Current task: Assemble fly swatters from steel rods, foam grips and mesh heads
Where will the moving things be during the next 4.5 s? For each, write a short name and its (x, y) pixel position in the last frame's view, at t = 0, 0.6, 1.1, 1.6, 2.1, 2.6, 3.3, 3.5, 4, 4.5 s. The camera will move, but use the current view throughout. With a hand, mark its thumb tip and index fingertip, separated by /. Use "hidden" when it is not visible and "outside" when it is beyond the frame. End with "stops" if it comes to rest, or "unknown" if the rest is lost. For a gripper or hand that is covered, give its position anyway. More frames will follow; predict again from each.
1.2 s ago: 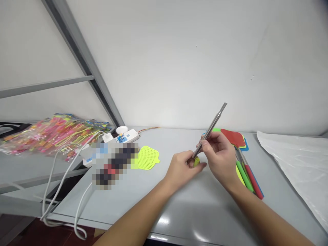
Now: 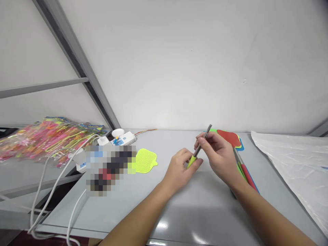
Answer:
steel rod with yellow-green grip: (198, 148) (204, 159) (191, 160) (133, 197) (162, 155) (194, 167) (196, 167) (195, 167) (199, 158) (195, 180)
neon yellow mesh swatter head: (144, 161) (144, 161) (144, 161) (139, 165) (180, 133) (225, 134) (222, 134) (219, 137) (219, 136) (214, 145)
left hand: (200, 160)/(194, 168) (203, 160)/(198, 175) (194, 159)/(192, 174) (134, 182)/(142, 188) (162, 146)/(167, 162) (197, 155)/(203, 166) (199, 158)/(202, 170) (199, 158)/(199, 171) (197, 157)/(202, 168) (201, 162)/(209, 171)
right hand: (201, 140)/(199, 141) (212, 136)/(214, 135) (194, 140)/(196, 141) (141, 169)/(149, 153) (185, 129)/(188, 135) (227, 134)/(224, 137) (222, 136)/(228, 152) (219, 139)/(225, 155) (217, 140)/(223, 157) (202, 156)/(210, 169)

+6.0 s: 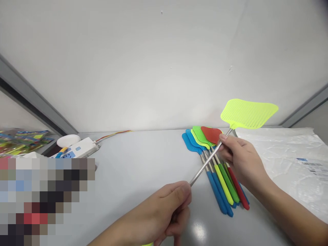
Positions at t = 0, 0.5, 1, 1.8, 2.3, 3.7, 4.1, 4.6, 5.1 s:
steel rod with yellow-green grip: (194, 180) (195, 171) (196, 168) (209, 146) (214, 146) (231, 145) (235, 148) (226, 145) (210, 146)
neon yellow mesh swatter head: (248, 114) (274, 102) (273, 101) outside outside hidden outside outside outside
left hand: (190, 185)/(185, 209) (184, 182)/(173, 206) (183, 183)/(170, 199) (161, 171)/(149, 181) (163, 166)/(151, 178) (145, 151)/(135, 167) (154, 159)/(143, 174) (151, 156)/(140, 170) (145, 152)/(134, 164)
right hand: (221, 134)/(225, 153) (244, 121)/(250, 140) (207, 148)/(200, 160) (261, 114)/(255, 122) (230, 135)/(217, 142) (252, 133)/(237, 141) (222, 143)/(206, 145) (278, 119)/(253, 123) (306, 121)/(294, 117)

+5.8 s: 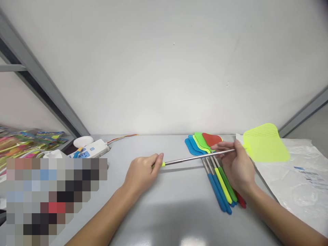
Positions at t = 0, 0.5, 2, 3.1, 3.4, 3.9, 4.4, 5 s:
steel rod with yellow-green grip: (191, 159) (192, 164) (178, 168) (222, 175) (214, 177) (179, 182) (158, 164) (164, 160)
neon yellow mesh swatter head: (265, 143) (266, 148) (219, 140) (213, 142) (208, 142) (141, 167) (126, 162) (129, 159)
bunch of colorful fly swatters: (212, 164) (212, 164) (212, 164) (217, 162) (212, 162) (172, 172) (155, 159) (156, 156)
left hand: (162, 157)/(152, 169) (169, 161)/(158, 174) (180, 168)/(172, 181) (228, 166)/(219, 179) (205, 172)/(202, 176) (175, 188)/(176, 161) (153, 164)/(154, 151) (151, 162)/(148, 149)
right hand: (235, 140)/(220, 145) (231, 147)/(211, 148) (225, 140)/(218, 142) (231, 165)/(229, 170) (210, 163)/(221, 162) (179, 188)/(173, 169) (155, 166)/(157, 159) (168, 165)/(165, 151)

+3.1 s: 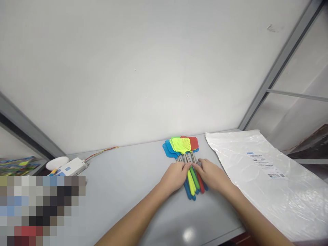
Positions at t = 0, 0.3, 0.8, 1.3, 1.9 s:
steel rod with yellow-green grip: (189, 172) (185, 175) (154, 185) (136, 173) (142, 168)
neon yellow mesh swatter head: (181, 145) (179, 146) (119, 178) (104, 177) (107, 174)
bunch of colorful fly swatters: (187, 161) (184, 162) (147, 178) (131, 170) (131, 167)
left hand: (191, 163)/(186, 175) (175, 171)/(174, 175) (150, 191)/(150, 167) (131, 174)/(132, 161) (129, 172)/(126, 161)
right hand: (194, 162)/(197, 167) (180, 163)/(192, 161) (154, 190)/(150, 174) (133, 175)/(135, 168) (145, 172)/(143, 160)

